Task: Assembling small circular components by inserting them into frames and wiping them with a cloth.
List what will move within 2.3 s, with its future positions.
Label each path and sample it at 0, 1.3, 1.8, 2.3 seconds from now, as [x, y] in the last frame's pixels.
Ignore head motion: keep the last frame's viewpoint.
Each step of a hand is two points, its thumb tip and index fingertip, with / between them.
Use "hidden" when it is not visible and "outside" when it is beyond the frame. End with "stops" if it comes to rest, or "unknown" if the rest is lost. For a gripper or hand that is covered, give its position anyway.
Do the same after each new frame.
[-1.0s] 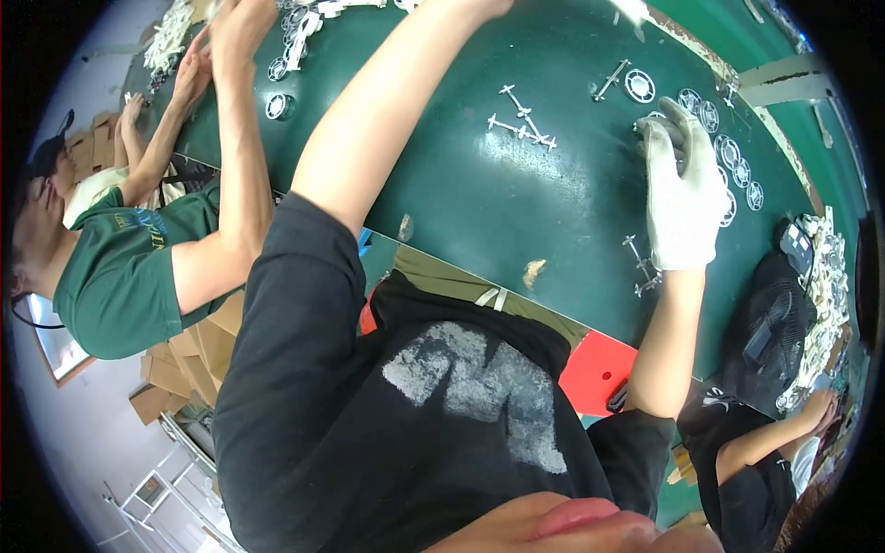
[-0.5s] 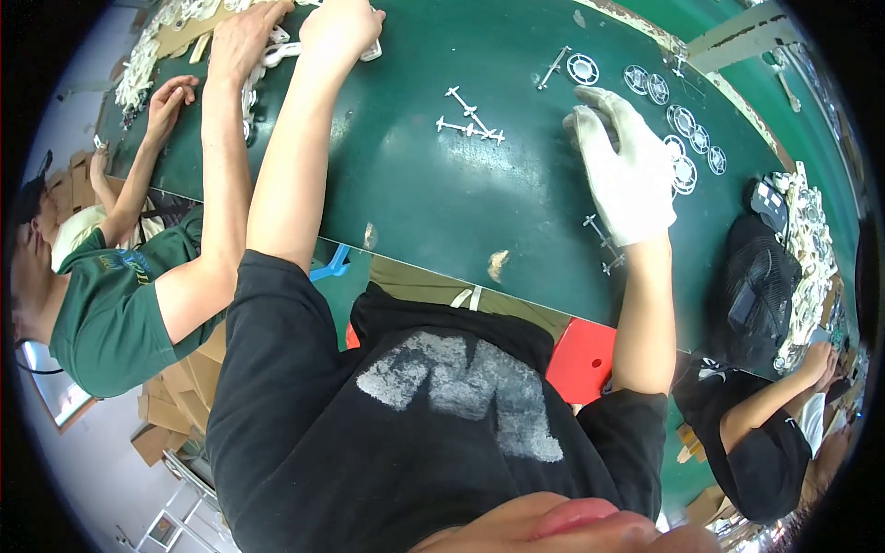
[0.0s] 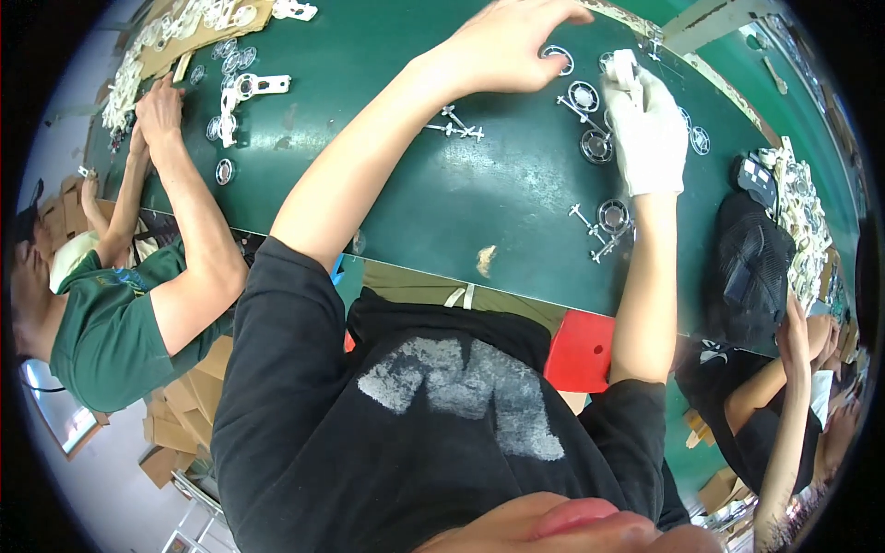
white plastic frame: [624, 72] [581, 115] [576, 120] [552, 58]
small silver ring component: [557, 61] [551, 88] [558, 112] [528, 29]
left hand: [564, 65]/[579, 24] [543, 113]/[565, 81] [565, 136]/[582, 73] [532, 21]/[534, 25]
right hand: [604, 80]/[620, 74] [555, 119]/[577, 94] [540, 125]/[532, 109] [561, 107]/[590, 76]

